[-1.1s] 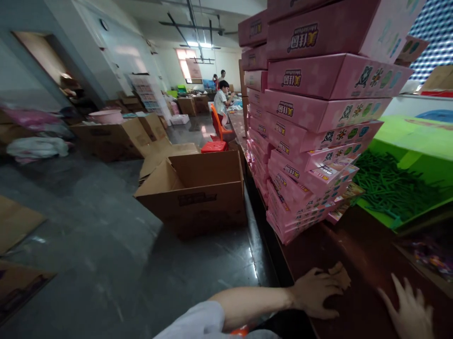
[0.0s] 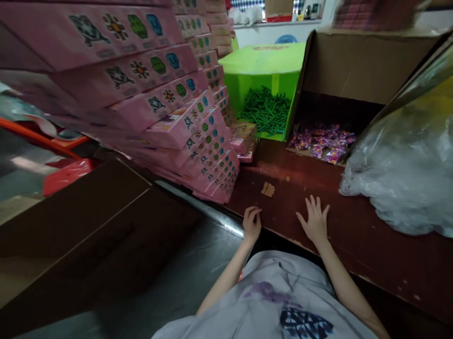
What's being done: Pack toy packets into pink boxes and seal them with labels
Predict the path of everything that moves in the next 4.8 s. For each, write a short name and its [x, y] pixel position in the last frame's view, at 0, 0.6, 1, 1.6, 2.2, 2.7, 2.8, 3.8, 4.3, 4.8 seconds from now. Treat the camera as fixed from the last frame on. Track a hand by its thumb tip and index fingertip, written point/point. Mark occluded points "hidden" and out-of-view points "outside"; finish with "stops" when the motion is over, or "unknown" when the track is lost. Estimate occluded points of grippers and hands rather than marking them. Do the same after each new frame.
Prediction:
stack of small pink toy boxes: [244, 141] [244, 141] [244, 141] [244, 141] [244, 139] [242, 136] [243, 136] [251, 138] [257, 143] [296, 189]
left hand: [257, 212]/[261, 211] [191, 216]/[179, 217] [242, 231]/[242, 226] [241, 237]/[244, 231] [242, 240]/[245, 234] [246, 241]/[250, 233] [246, 240]/[250, 233] [250, 246]/[254, 240] [254, 219]/[256, 212] [276, 190]/[286, 175]
right hand: [298, 212]/[305, 198] [289, 205]/[287, 205] unknown

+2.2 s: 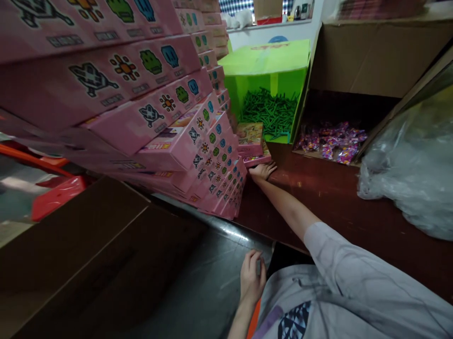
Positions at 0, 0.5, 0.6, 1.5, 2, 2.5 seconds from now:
stack of small pink toy boxes: [252, 144] [250, 141] [250, 142] [259, 143] [267, 148] [326, 201]
left hand: [260, 259]/[263, 252] [264, 259]/[267, 251] [265, 259]/[268, 250] [270, 265]/[273, 258] [272, 235]/[275, 227] [293, 200]/[304, 182]
right hand: [250, 165]/[270, 160] [248, 163]/[268, 159] [251, 163]/[268, 159] [260, 168]/[283, 156] [267, 174]/[289, 162] [319, 232]/[347, 209]

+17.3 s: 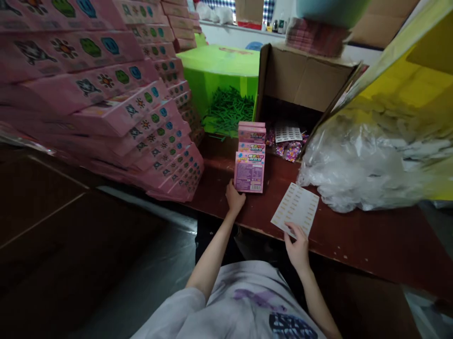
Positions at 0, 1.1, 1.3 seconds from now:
left hand: [245, 193]/[232, 178] [241, 174]/[234, 167] [241, 181]/[236, 176]
right hand: [286, 232]/[283, 224] [251, 172]/[261, 164] [277, 189]/[279, 182]

